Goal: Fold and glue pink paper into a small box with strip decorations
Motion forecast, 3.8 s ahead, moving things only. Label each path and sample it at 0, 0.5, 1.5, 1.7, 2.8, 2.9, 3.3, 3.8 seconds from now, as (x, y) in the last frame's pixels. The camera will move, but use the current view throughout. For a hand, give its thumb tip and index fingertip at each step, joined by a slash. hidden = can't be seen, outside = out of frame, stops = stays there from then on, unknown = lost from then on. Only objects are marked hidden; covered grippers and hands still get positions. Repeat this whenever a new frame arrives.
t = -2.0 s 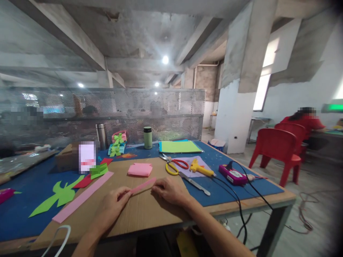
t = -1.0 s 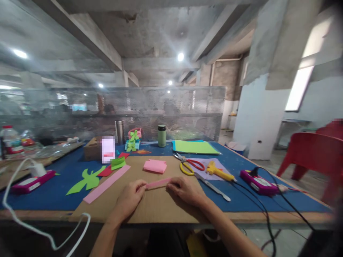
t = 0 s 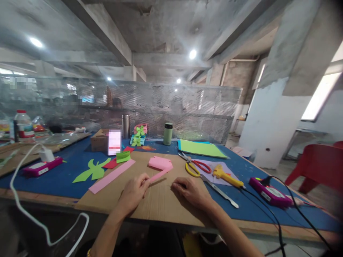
narrow folded pink paper strip: (159, 175) (134, 142) (189, 179) (188, 176) (196, 178) (195, 177) (186, 176) (172, 186)
left hand: (151, 179)/(150, 188) (134, 150)/(133, 154) (178, 187)/(175, 194) (176, 185)/(174, 192) (177, 186)/(175, 196) (176, 186)/(174, 195) (174, 185)/(170, 193) (158, 194)/(164, 185)
right hand: (176, 185)/(176, 192) (178, 187)/(174, 191) (176, 182)/(181, 192) (180, 176)/(182, 186) (180, 178)/(182, 188) (180, 177)/(184, 187) (194, 164)/(192, 174) (184, 166)/(186, 177)

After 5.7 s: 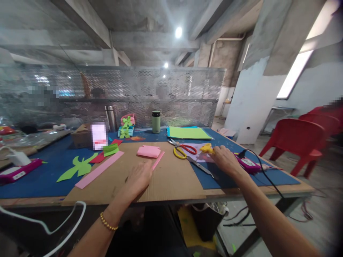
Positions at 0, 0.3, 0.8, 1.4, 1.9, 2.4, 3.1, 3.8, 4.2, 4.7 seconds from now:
yellow hot glue gun: hidden (207, 146) (177, 157) (173, 160) (174, 160) (177, 155) (179, 153) (180, 152) (183, 151) (172, 160)
left hand: (150, 168)/(150, 172) (149, 168)/(150, 169) (154, 167)/(153, 168) (156, 167)/(155, 167) stops

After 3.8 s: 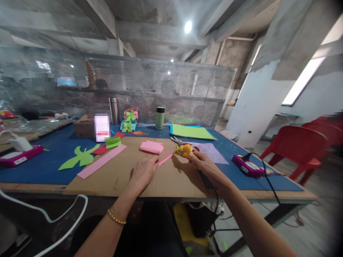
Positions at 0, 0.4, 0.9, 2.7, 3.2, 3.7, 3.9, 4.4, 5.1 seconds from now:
yellow hot glue gun: (185, 150) (187, 148) (174, 158) hidden (152, 172) (151, 172) (151, 172) (149, 173) (146, 174)
left hand: (158, 164)/(158, 162) (157, 163)/(158, 162) (157, 162)/(159, 162) (142, 173)/(144, 176) (138, 176)/(140, 179) (138, 175)/(141, 179) (138, 176)/(140, 179) (136, 176)/(141, 179) (134, 177)/(140, 179)
right hand: (187, 153)/(189, 162) (190, 152)/(191, 162) (179, 161)/(179, 169) unknown

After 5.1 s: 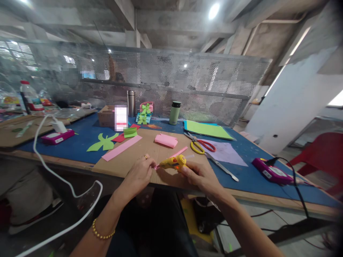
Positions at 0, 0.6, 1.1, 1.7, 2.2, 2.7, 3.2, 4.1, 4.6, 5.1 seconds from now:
narrow folded pink paper strip: (173, 156) (172, 156) (170, 159) (172, 156) (166, 161) (166, 161) (167, 160) (172, 158) stops
yellow hot glue gun: (176, 161) (177, 161) (237, 152) (236, 167) stops
left hand: (150, 167)/(156, 169) (149, 166)/(156, 169) (150, 167)/(156, 169) (152, 167)/(156, 171) (154, 167)/(159, 167) (156, 166)/(162, 167) (158, 161)/(166, 162) (165, 160)/(169, 162) stops
right hand: (179, 167)/(183, 178) (181, 167)/(183, 178) (237, 157)/(235, 160) (214, 157)/(206, 150) (174, 162)/(168, 162) (175, 161)/(167, 165) (183, 158)/(173, 156) (188, 154)/(183, 149) (187, 153)/(185, 148) (192, 150)/(186, 146)

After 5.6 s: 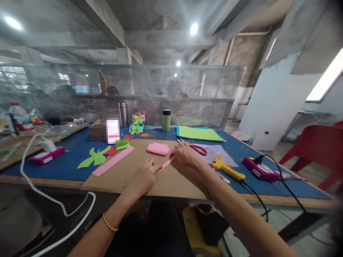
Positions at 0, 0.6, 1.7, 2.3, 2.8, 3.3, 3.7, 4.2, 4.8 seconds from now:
narrow folded pink paper strip: (163, 166) (169, 158) (163, 156) (174, 134) (198, 131) (200, 131) (197, 132) (192, 135) (181, 140)
left hand: (154, 169)/(162, 169) (172, 157)/(166, 163) (177, 148)/(173, 152) (170, 143)/(170, 147) (157, 137)/(158, 140) (157, 147)/(150, 143) (159, 151)/(156, 147) (161, 144)/(157, 139) (161, 142)/(157, 138)
right hand: (177, 156)/(172, 159) (177, 153)/(174, 156) (180, 136)/(177, 143) (176, 137)/(174, 142) (184, 132)/(185, 139) (187, 131)/(188, 138) (184, 133)/(186, 139) (182, 136)/(184, 141) (172, 146)/(171, 149)

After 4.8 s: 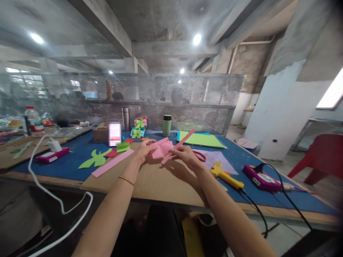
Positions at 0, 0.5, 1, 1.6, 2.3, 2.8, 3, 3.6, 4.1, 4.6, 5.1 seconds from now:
narrow folded pink paper strip: (178, 145) (177, 148) (175, 162) (171, 168) stops
yellow hot glue gun: (225, 176) (225, 176) (225, 176) (214, 170) (217, 162) (184, 168) (182, 169) (177, 172) stops
folded pink paper box: (161, 148) (157, 155) (144, 163) (141, 163) stops
left hand: (159, 147)/(157, 142) (161, 148)/(161, 149) (148, 159)/(148, 156) (161, 187)/(163, 182) (160, 186)/(163, 181) (158, 185)/(161, 179) stops
right hand: (169, 150)/(169, 153) (168, 153)/(169, 157) (166, 166)/(173, 168) (217, 175)/(222, 176) (221, 167)/(221, 163) (184, 176)/(183, 180) (181, 177)/(182, 183) (177, 180)/(174, 181) (177, 179)/(173, 179) (178, 179)/(175, 180) (178, 178)/(177, 182)

